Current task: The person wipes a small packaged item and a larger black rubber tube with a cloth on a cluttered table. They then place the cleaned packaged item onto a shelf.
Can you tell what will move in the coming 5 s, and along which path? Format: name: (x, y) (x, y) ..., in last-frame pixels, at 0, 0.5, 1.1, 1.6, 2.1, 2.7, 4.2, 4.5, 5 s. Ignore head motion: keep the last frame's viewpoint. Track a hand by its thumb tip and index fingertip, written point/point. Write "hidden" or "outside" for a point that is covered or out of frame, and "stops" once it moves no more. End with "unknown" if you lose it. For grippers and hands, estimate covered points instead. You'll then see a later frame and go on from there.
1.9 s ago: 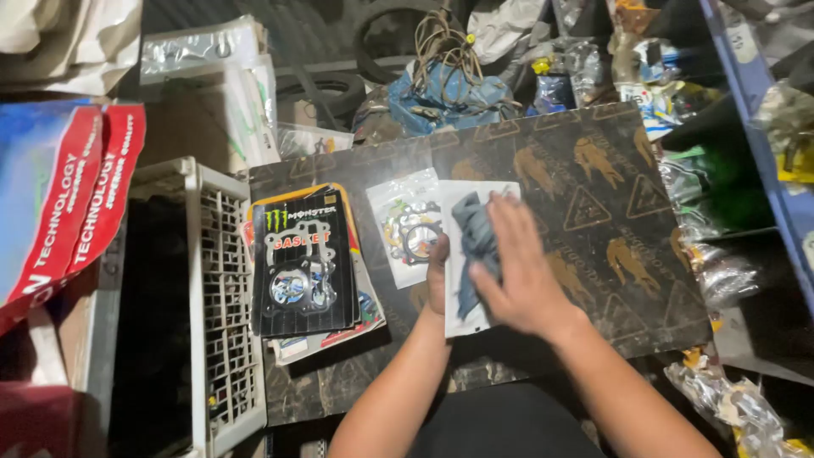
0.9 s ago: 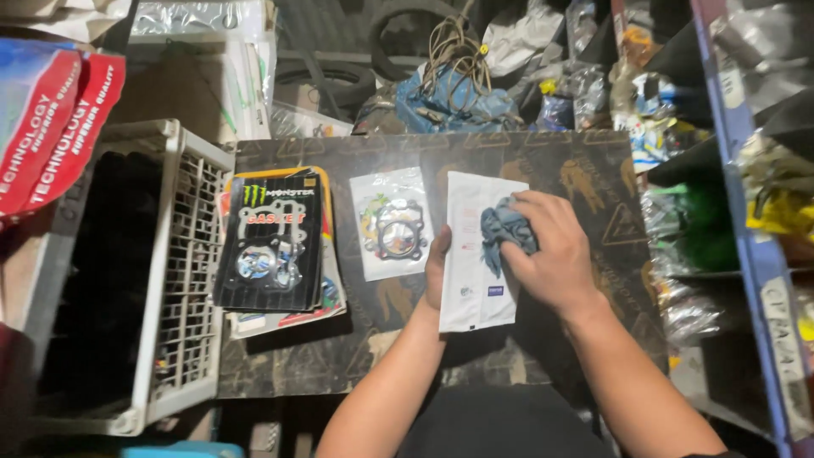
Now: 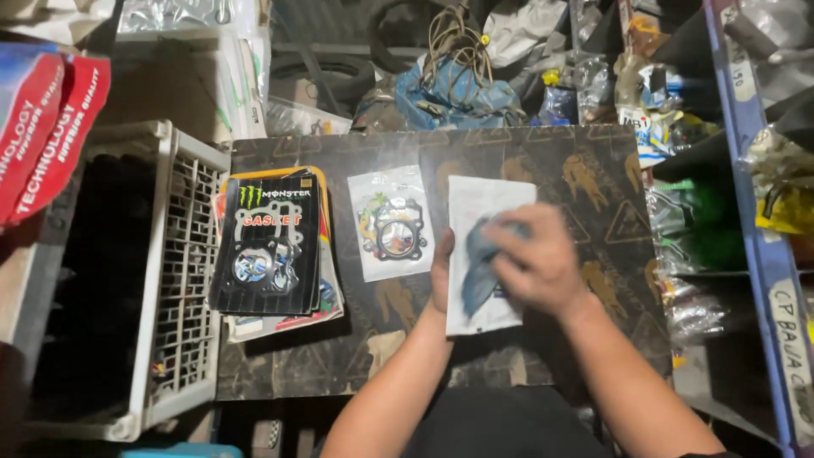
blue-gray cloth: (486, 258) (477, 241) (373, 319) (490, 258) (473, 276) (413, 271) (420, 249) (443, 239) (501, 276)
white packet with teal gasket: (488, 254) (467, 253) (421, 236) (484, 248) (500, 239) (426, 240) (449, 240) (452, 256) (506, 236)
left hand: (442, 234)/(485, 224) (424, 235)/(472, 218) (374, 225)/(440, 207) (440, 232)/(490, 221) (476, 218)/(512, 193) (387, 211)/(441, 203) (402, 227)/(450, 214) (418, 237)/(453, 227) (468, 209)/(520, 192)
right hand: (495, 254)/(484, 234) (482, 233)/(488, 209) (388, 314)/(376, 273) (508, 244)/(496, 220) (486, 264)/(476, 232) (404, 284)/(400, 266) (423, 252)/(417, 219) (446, 234)/(450, 205) (496, 273)/(488, 247)

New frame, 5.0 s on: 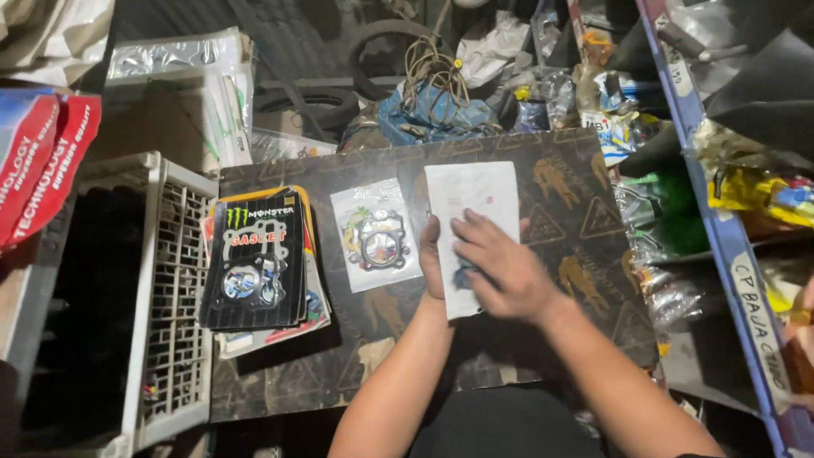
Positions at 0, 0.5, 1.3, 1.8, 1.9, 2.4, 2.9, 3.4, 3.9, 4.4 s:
blue-gray cloth: (466, 272) (464, 243) (412, 284) (530, 237) (530, 238) (406, 277) (401, 266) (480, 260) (455, 235) (312, 245)
white packet with teal gasket: (473, 237) (470, 252) (434, 253) (484, 250) (485, 244) (418, 238) (421, 252) (456, 252) (396, 246) (239, 265)
left hand: (435, 213)/(483, 194) (429, 238)/(458, 226) (391, 230)/(436, 217) (448, 236)/(457, 237) (448, 239)/(427, 218) (402, 245)/(439, 221) (379, 234)/(415, 214) (418, 238)/(451, 214) (371, 247)/(321, 208) (288, 273)/(263, 252)
right hand: (462, 270)/(451, 245) (465, 236)/(461, 211) (412, 281)/(402, 259) (515, 240)/(526, 208) (519, 238)/(530, 207) (397, 280)/(392, 260) (397, 285)/(387, 250) (481, 267)/(474, 244) (437, 237)/(443, 208) (306, 257)/(302, 233)

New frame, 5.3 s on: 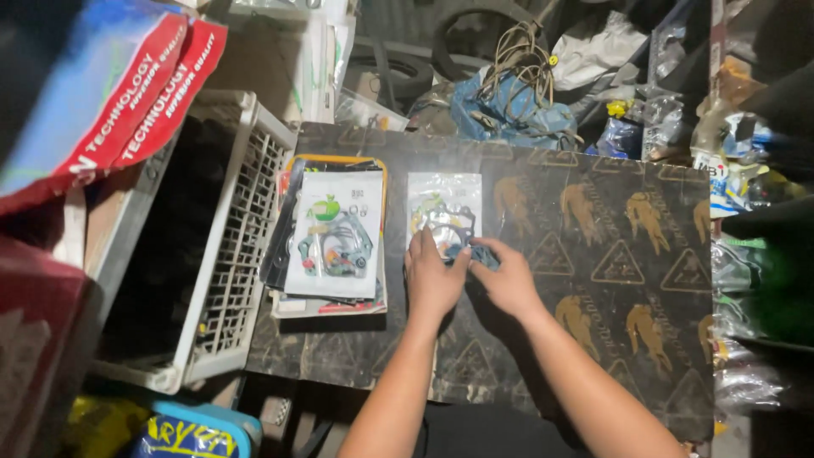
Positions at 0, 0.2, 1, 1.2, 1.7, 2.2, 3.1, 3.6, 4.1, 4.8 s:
blue-gray cloth: (483, 254) (479, 253) (565, 257) (577, 243) (480, 221) (502, 216) (580, 230) (543, 244) (555, 264) (540, 276)
black cylinder head gasket: (450, 235) (450, 229) (520, 264) (533, 259) (506, 234) (485, 265) (531, 269) (504, 261) (516, 255) (533, 247)
left hand: (470, 255)/(429, 231) (459, 243)/(423, 219) (501, 242)/(518, 226) (510, 225)/(552, 228) (483, 222)/(513, 212) (463, 233)/(507, 253) (494, 244)/(550, 237) (477, 229)/(516, 236) (512, 245)/(553, 246) (495, 228)/(546, 218)
right hand: (471, 267)/(471, 244) (466, 260)/(472, 237) (555, 260)/(565, 238) (569, 254)/(574, 229) (491, 264)/(487, 227) (490, 250)/(496, 229) (592, 224)/(602, 211) (528, 233)/(546, 222) (534, 263)/(564, 223) (516, 274)/(533, 242)

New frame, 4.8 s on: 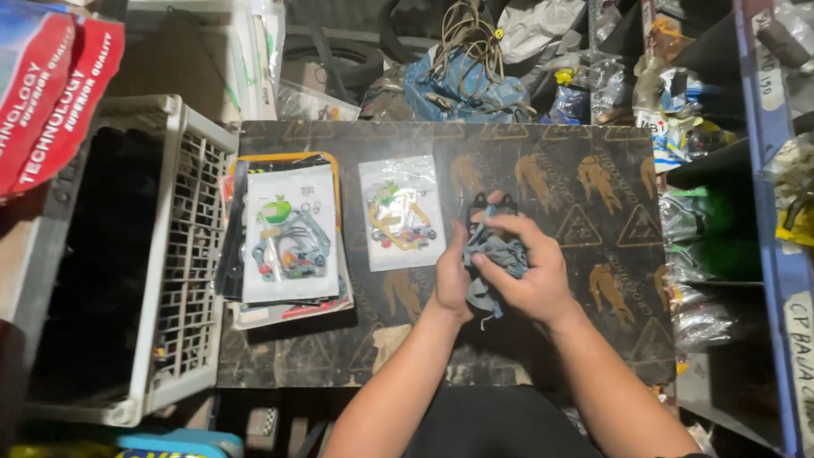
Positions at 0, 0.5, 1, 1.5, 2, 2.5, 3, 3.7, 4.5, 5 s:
blue-gray cloth: (496, 260) (436, 265) (518, 277) (528, 248) (480, 226) (512, 259) (568, 258) (469, 258) (564, 256) (522, 294)
black cylinder head gasket: (491, 229) (460, 232) (496, 241) (486, 238) (465, 246) (481, 232) (511, 238) (456, 243) (483, 247) (501, 250)
left hand: (449, 216)/(498, 200) (418, 208)/(455, 189) (460, 221)/(502, 199) (448, 222)/(492, 197) (426, 218)/(470, 214) (465, 224)/(490, 204) (533, 249)/(530, 204) (443, 241)/(464, 212) (529, 224)/(566, 213) (483, 224)/(519, 200)
right hand: (472, 260)/(485, 226) (432, 267)/(428, 243) (511, 281)/(508, 265) (526, 254)/(526, 241) (475, 237)/(479, 211) (501, 252)/(506, 233) (562, 250)/(562, 231) (464, 254)/(471, 228) (545, 256)/(553, 228) (510, 303)/(508, 277)

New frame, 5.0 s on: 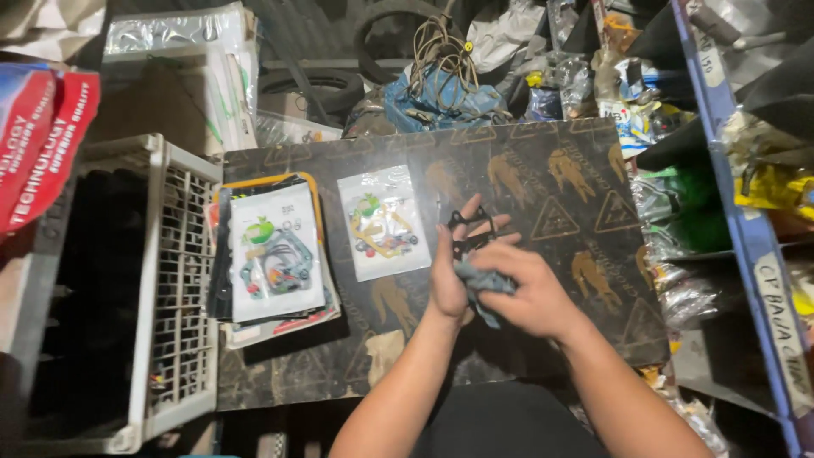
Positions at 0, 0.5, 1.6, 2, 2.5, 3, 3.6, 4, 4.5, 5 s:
blue-gray cloth: (485, 285) (462, 245) (468, 260) (341, 262) (387, 264) (465, 262) (428, 260) (479, 271) (491, 220) (468, 222)
black cylinder head gasket: (473, 248) (450, 262) (422, 230) (296, 244) (290, 250) stops
white packet with yellow gasket: (383, 223) (383, 223) (383, 223) (383, 223) (383, 223) (383, 223) (389, 210) (436, 227) (496, 229) (485, 228)
left hand: (439, 222)/(473, 196) (417, 241)/(447, 239) (412, 233)/(362, 208) (312, 265)/(285, 238) (367, 264)/(348, 236) (448, 253)/(415, 226) (402, 235)/(362, 220) (425, 235)/(410, 215) (482, 246)/(459, 219) (464, 248)/(447, 238)
right hand: (475, 295)/(469, 270) (458, 256)/(457, 226) (452, 239)/(447, 236) (325, 251)/(321, 249) (374, 251)/(372, 243) (440, 244)/(439, 231) (407, 237)/(428, 222) (465, 241)/(476, 235) (512, 232)/(499, 213) (487, 225)/(474, 196)

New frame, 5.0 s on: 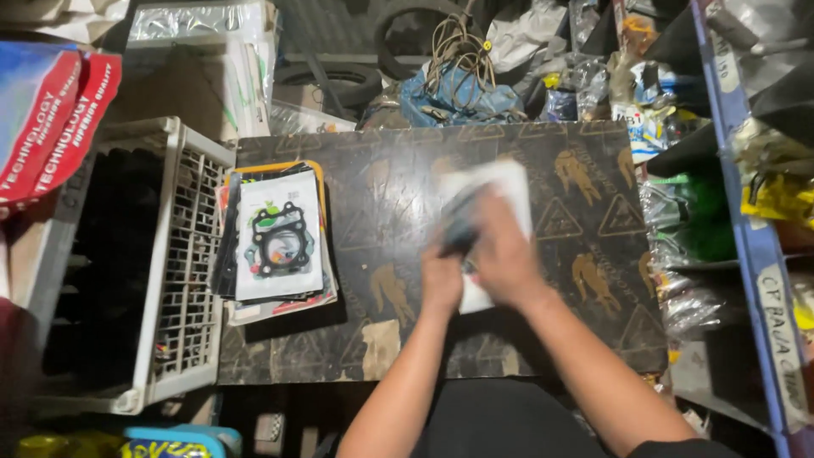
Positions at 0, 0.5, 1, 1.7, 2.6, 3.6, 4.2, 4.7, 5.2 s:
blue-gray cloth: (463, 226) (417, 276) (487, 231) (451, 238) (502, 238) (436, 217) (406, 281) (506, 234) (434, 255)
white packet with yellow gasket: (486, 234) (448, 220) (489, 252) (452, 236) (484, 264) (446, 271) (437, 265) (501, 285) (461, 271)
left hand: (461, 253)/(445, 242) (399, 228)/(398, 207) (447, 248)/(451, 228) (411, 241)/(416, 223) (493, 276)/(483, 250) (408, 223)/(449, 218) (386, 236)/(439, 220) (457, 263)/(489, 261) (424, 248)/(470, 236)
right hand: (482, 231)/(470, 201) (449, 311)/(427, 274) (511, 240)/(500, 210) (480, 240)/(464, 221) (494, 260)/(501, 219) (444, 238)/(442, 205) (427, 307)/(417, 258) (495, 261)/(495, 227) (445, 302)/(437, 271)

